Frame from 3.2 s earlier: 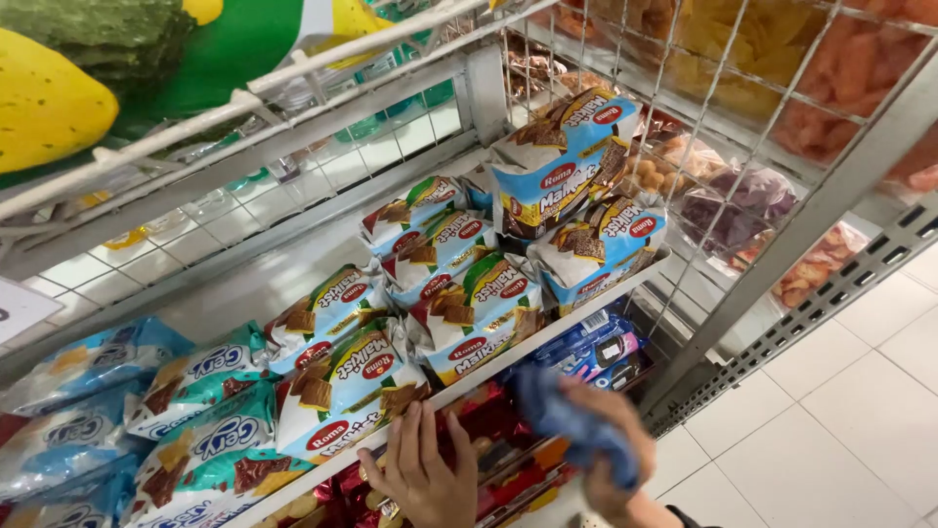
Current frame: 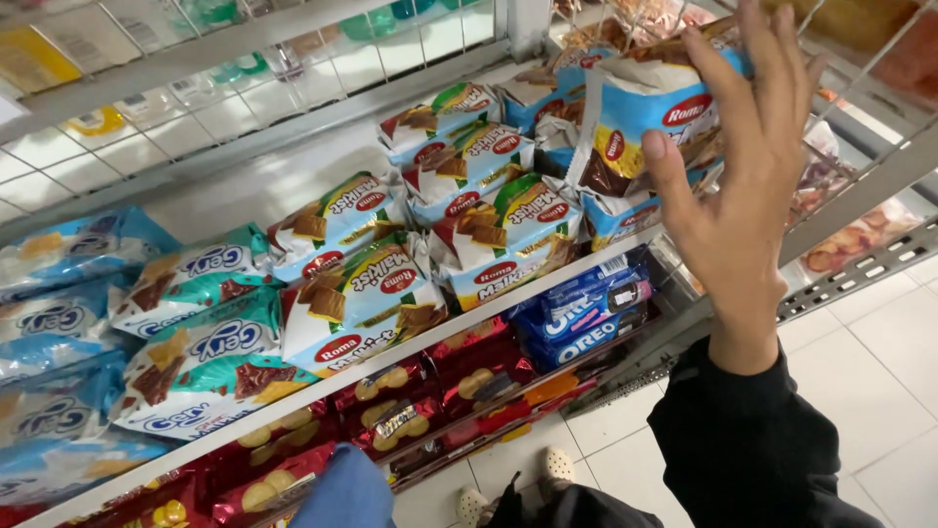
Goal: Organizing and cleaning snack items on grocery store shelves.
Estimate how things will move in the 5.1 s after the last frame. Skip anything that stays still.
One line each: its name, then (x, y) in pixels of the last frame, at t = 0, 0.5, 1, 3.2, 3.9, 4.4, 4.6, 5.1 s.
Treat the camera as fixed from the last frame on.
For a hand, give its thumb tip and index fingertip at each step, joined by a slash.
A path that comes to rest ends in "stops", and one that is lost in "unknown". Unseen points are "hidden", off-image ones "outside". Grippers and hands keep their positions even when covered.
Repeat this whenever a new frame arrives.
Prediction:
blue cleaning cloth: hidden hidden (384, 488) outside outside outside outside outside
right hand: (642, 133)/(686, 46) (663, 148)/(676, 90) (723, 315)/(733, 274) unknown

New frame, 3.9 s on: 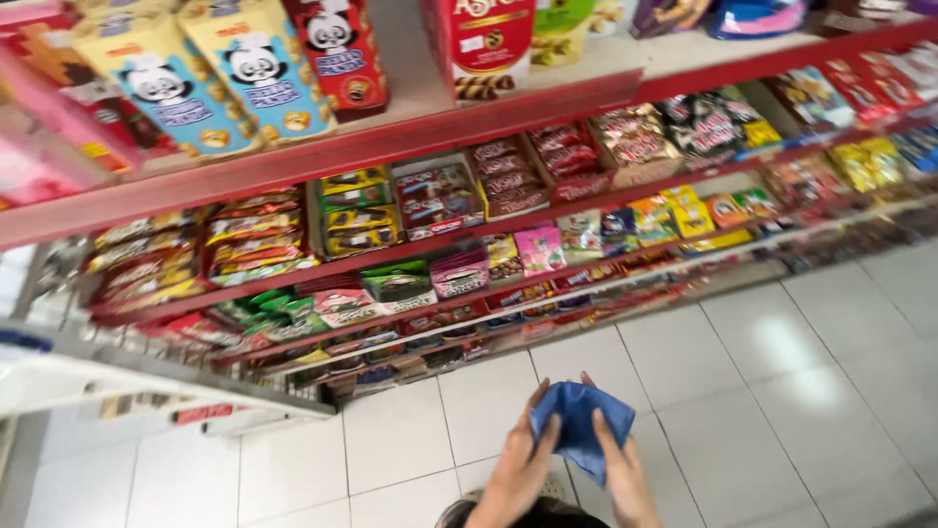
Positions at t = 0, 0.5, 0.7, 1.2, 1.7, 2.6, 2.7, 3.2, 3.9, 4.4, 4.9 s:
blue cleaning cloth: (582, 425) (585, 395) (557, 370) (431, 403) (239, 401) (179, 317) (178, 320) (173, 323) stops
left hand: (559, 422)/(550, 389) (596, 432)/(542, 387) (605, 428)/(528, 378) (398, 401)/(385, 390) (229, 379)/(242, 374) (189, 318)/(168, 285) (188, 321)/(165, 286) (184, 323)/(163, 285) (179, 326)/(160, 289) (179, 330)/(155, 290) (187, 331)/(160, 287)
right hand: (598, 416)/(584, 389) (587, 388)/(561, 354) (563, 344)/(522, 332) (437, 391)/(436, 387) (233, 402)/(245, 377) (292, 261)/(276, 244) (282, 259)/(271, 242) (282, 233)/(277, 213) (308, 211)/(316, 195) (285, 219)/(290, 211) (294, 197)/(298, 175)

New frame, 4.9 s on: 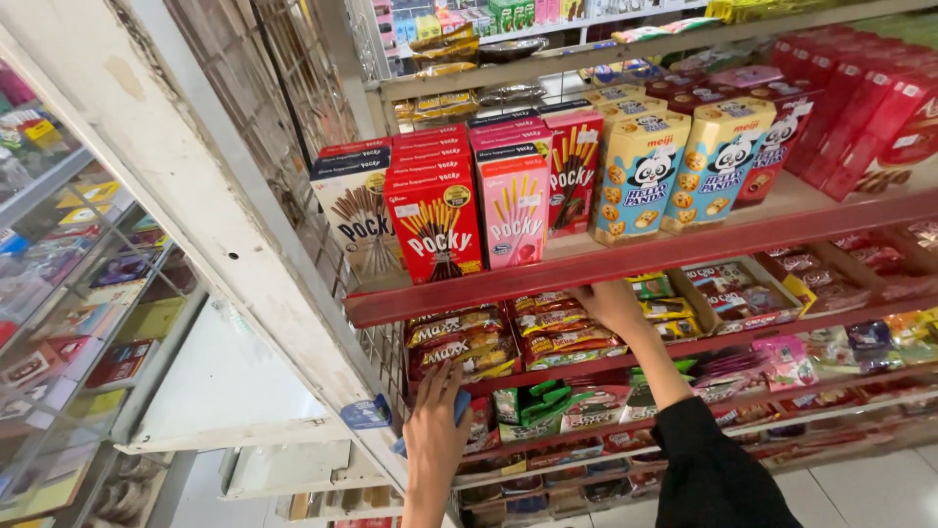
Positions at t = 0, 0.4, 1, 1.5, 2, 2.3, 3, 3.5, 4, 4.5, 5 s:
blue cleaning cloth: (459, 406) (458, 407) (459, 405) (466, 437) (457, 464) (421, 429) (447, 439) (484, 426) (427, 447) (528, 421) (612, 410)
left hand: (466, 409)/(455, 363) (465, 408)/(454, 362) (465, 406)/(455, 363) (475, 431)/(445, 413) (444, 497)/(406, 483) (427, 518)/(405, 508) (475, 471)/(421, 452) (447, 452)/(409, 444) (468, 478)/(442, 463) (456, 461)/(438, 441) (563, 417)/(563, 381)
right hand: (566, 288)/(568, 270) (574, 277)/(573, 262) (571, 291)/(572, 268) (526, 382)/(508, 350) (452, 483)/(437, 458) (428, 448)/(406, 441) (453, 449)/(430, 442) (494, 439)/(469, 428) (439, 453)/(413, 440) (543, 429)/(520, 423) (626, 421)/(601, 409)

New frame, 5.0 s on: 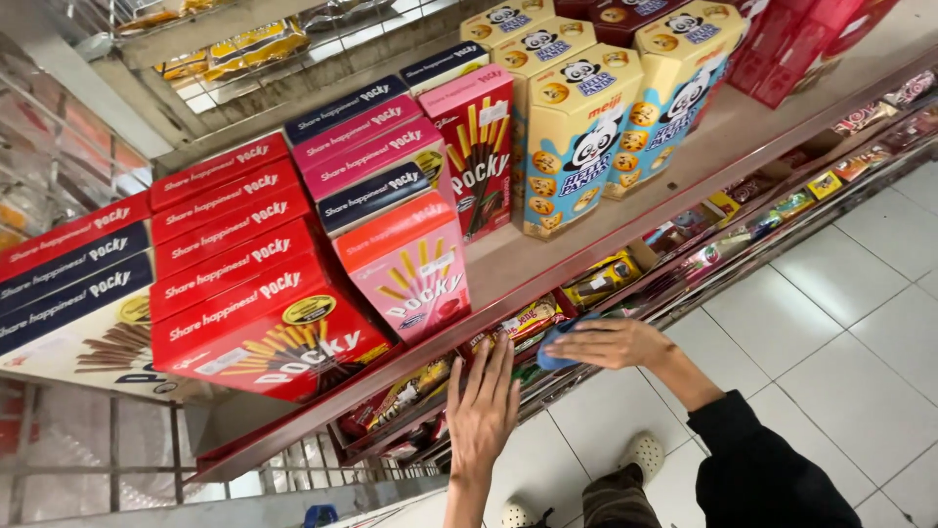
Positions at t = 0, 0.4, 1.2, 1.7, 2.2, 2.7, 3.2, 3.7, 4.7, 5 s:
blue cleaning cloth: (561, 346) (532, 363) (678, 288) (643, 389) (691, 353) (693, 361) (694, 376) (721, 299) (643, 311) (557, 412)
left hand: (517, 380)/(508, 343) (502, 359)/(502, 332) (634, 373)/(621, 343) (614, 362)/(613, 368) (604, 253)/(594, 234) (604, 259)/(598, 220) (604, 236)/(588, 221) (596, 263)/(588, 240) (545, 380)/(524, 368) (517, 397)/(490, 373)
right hand: (577, 350)/(550, 350) (535, 387)/(517, 381) (667, 308)/(660, 296) (640, 377)/(625, 368) (704, 324)/(681, 344) (705, 333)/(684, 354) (703, 346)/(685, 367) (723, 297)/(714, 295) (627, 319)/(654, 285) (553, 422)/(564, 424)

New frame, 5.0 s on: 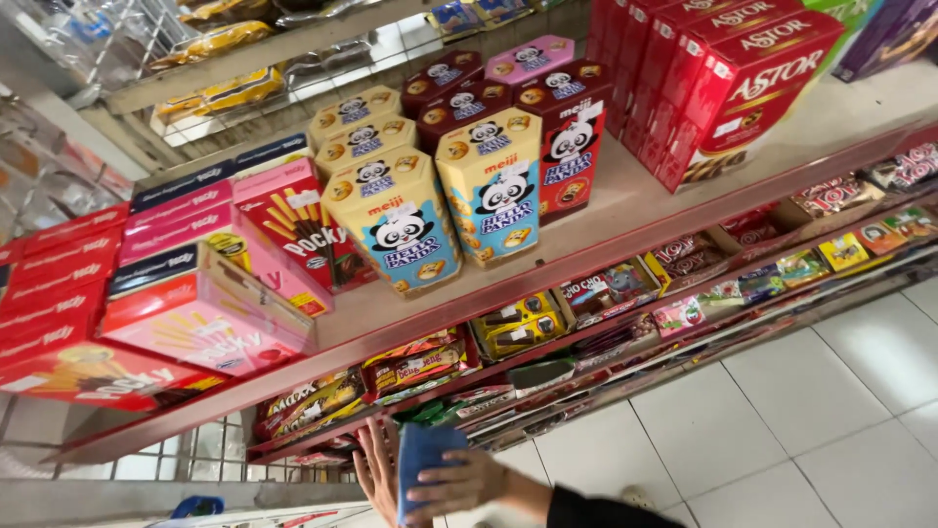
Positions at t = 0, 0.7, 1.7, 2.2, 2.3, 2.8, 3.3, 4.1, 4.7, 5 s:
blue cleaning cloth: (425, 469) (637, 316) (574, 439) (530, 451) (492, 442) (459, 386) (582, 345) (652, 355) (592, 339) (657, 314)
left hand: (412, 444)/(385, 417) (406, 443)/(378, 425) (553, 441)/(544, 437) (502, 456)/(484, 441) (463, 455)/(435, 439) (464, 442)/(445, 413) (590, 405)/(572, 370) (617, 387)/(607, 366) (610, 385)/(574, 363) (665, 358)/(638, 334)
right hand: (426, 478)/(419, 484) (621, 326)/(606, 333) (590, 410)/(578, 425) (532, 439)/(526, 423) (485, 456)/(475, 438) (459, 406)/(435, 403) (583, 370)/(567, 362) (632, 364)/(633, 360) (592, 361)/(579, 351) (653, 336)/(640, 326)

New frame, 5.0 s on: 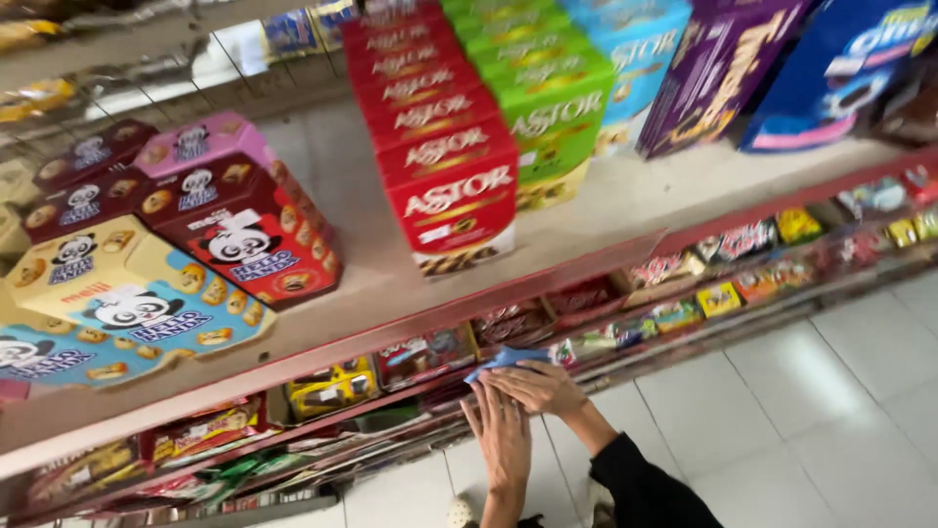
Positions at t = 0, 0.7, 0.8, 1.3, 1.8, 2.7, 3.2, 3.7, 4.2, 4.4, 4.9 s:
blue cleaning cloth: (507, 362) (717, 302) (747, 318) (612, 326) (763, 346) (747, 323) (712, 346) (729, 380) (837, 360) (868, 368) (843, 371)
black Top wafer bar: hidden (806, 228) (806, 228) (806, 228) (806, 228) (806, 228) (806, 228) (872, 233) outside (891, 266) (842, 286)
left hand: (522, 403)/(497, 377) (688, 347)/(686, 318) (653, 350)/(653, 325) (552, 345)/(543, 323) (622, 284)/(603, 264) (693, 259)/(673, 224) (700, 339)/(685, 317) (746, 323)/(730, 331) (848, 301)/(805, 271) (889, 305)/(843, 273) (836, 304)/(819, 307)
right hand: (502, 385)/(486, 376) (696, 319)/(691, 305) (712, 331)/(720, 312) (597, 340)/(593, 341) (755, 331)/(746, 300) (764, 308)/(752, 257) (802, 321)/(767, 304) (807, 263)/(804, 209) outside (919, 257)/(906, 227) (879, 196)/(851, 170)

